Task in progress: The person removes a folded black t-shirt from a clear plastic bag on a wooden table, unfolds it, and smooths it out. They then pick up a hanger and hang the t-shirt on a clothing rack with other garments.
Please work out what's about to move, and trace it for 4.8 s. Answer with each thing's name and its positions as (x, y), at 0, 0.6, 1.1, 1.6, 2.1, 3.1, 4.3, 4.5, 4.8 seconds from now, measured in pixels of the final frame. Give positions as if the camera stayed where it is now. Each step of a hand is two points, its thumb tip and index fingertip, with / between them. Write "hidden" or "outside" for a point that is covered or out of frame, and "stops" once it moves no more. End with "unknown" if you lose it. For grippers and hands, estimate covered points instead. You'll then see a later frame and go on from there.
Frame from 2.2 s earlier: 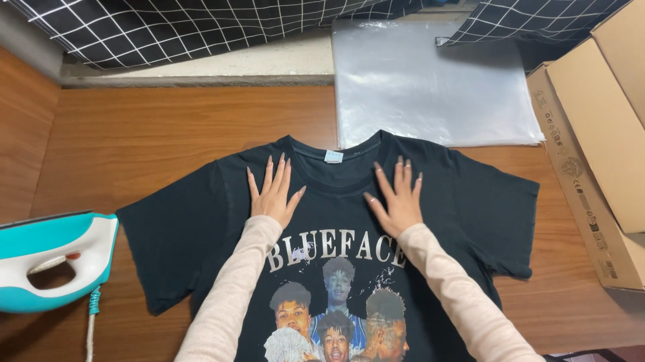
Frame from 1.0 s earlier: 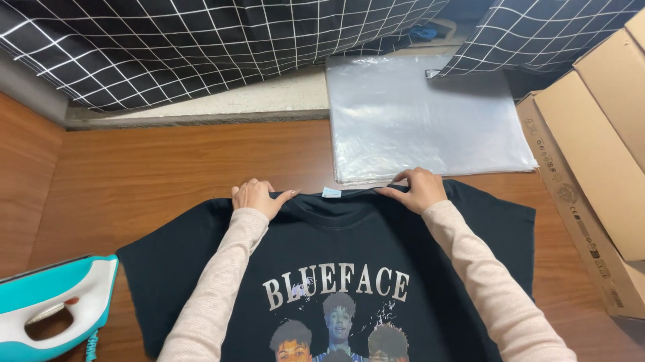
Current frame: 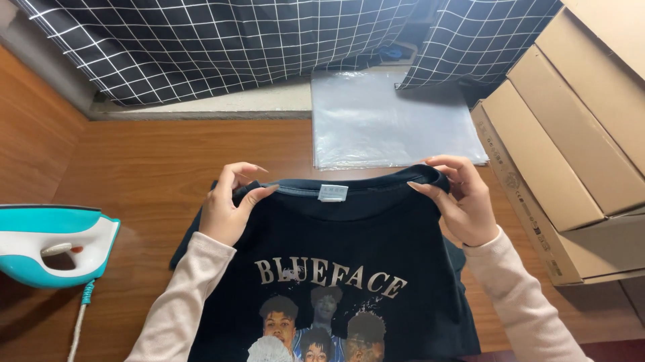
black printed t-shirt: (328, 280) outside outside hidden hidden hidden hidden hidden hidden
left hand: (269, 187)/(255, 170) (244, 293)/(205, 288) outside outside unknown
right hand: (417, 182)/(427, 160) (445, 317)/(464, 326) outside unknown

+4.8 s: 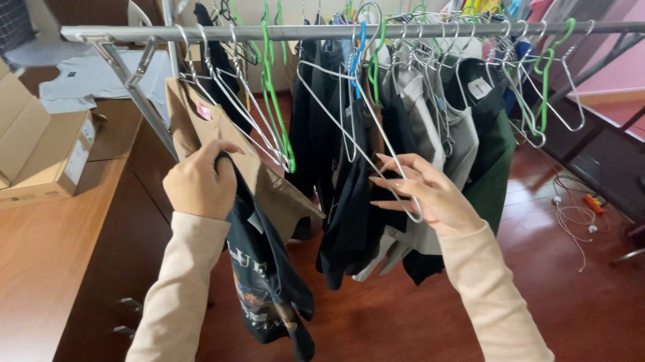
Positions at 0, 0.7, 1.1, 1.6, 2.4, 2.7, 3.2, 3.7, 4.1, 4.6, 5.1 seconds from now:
black printed t-shirt: (264, 259) (227, 254) (195, 275) (219, 265) (236, 232) (228, 241) (232, 261) (230, 253) (228, 265) (270, 281) (266, 286)
gray wire hanger: (358, 121) (356, 193) (321, 200) (291, 208) (305, 198) (308, 199) (294, 170) (264, 170) (226, 185) (244, 214) (259, 210)
left hand: (221, 161)/(233, 155) (153, 159)/(166, 139) (134, 168)/(141, 151) (187, 173)/(197, 144) (246, 172)/(235, 141) (230, 176)/(193, 175) (213, 165)/(179, 175) (169, 173)/(142, 193) (132, 197)/(111, 213) (165, 227)/(138, 243) (177, 218)/(163, 235)
right hand: (392, 181)/(386, 168) (472, 243)/(449, 242) (428, 247)/(407, 253) (393, 249)/(365, 244) (373, 247)/(358, 256) (396, 229)/(376, 242) (316, 255)/(320, 256) (339, 225)/(327, 207) (380, 208)/(381, 208) (391, 204)/(392, 205) (380, 223)/(369, 192)

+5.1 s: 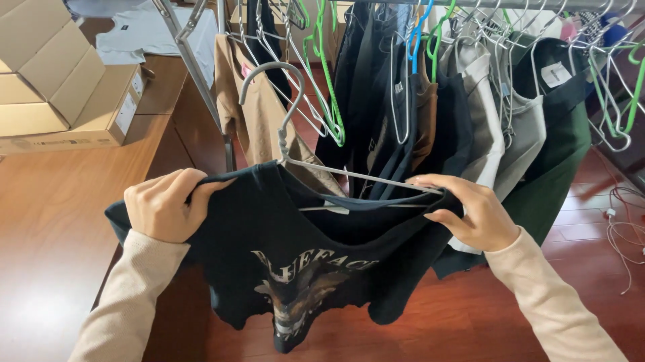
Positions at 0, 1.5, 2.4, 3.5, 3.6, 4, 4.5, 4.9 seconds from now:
black printed t-shirt: (297, 256) (309, 270) (324, 282) (436, 322) (420, 309) (374, 239) (359, 181) (359, 175)
gray wire hanger: (297, 179) (345, 199) (358, 210) (411, 225) (402, 212) (386, 146) (383, 61) (375, 51)
tan t-shirt on a hanger: (264, 126) (264, 126) (264, 126) (281, 140) (279, 142) (260, 136) (261, 156) (257, 146)
left hand: (217, 176)/(202, 191) (240, 208)/(222, 205) (264, 206)/(255, 207) (328, 167)/(322, 148) (322, 167)/(313, 151) (313, 171)/(295, 169) (297, 188)/(290, 181) (304, 188)/(305, 177)
right hand: (424, 210)/(417, 174) (416, 211)/(426, 204) (443, 231)/(445, 214) (472, 306)/(441, 267) (452, 290)/(427, 254) (399, 209)/(388, 175) (382, 107)/(376, 79) (369, 102)/(366, 78)

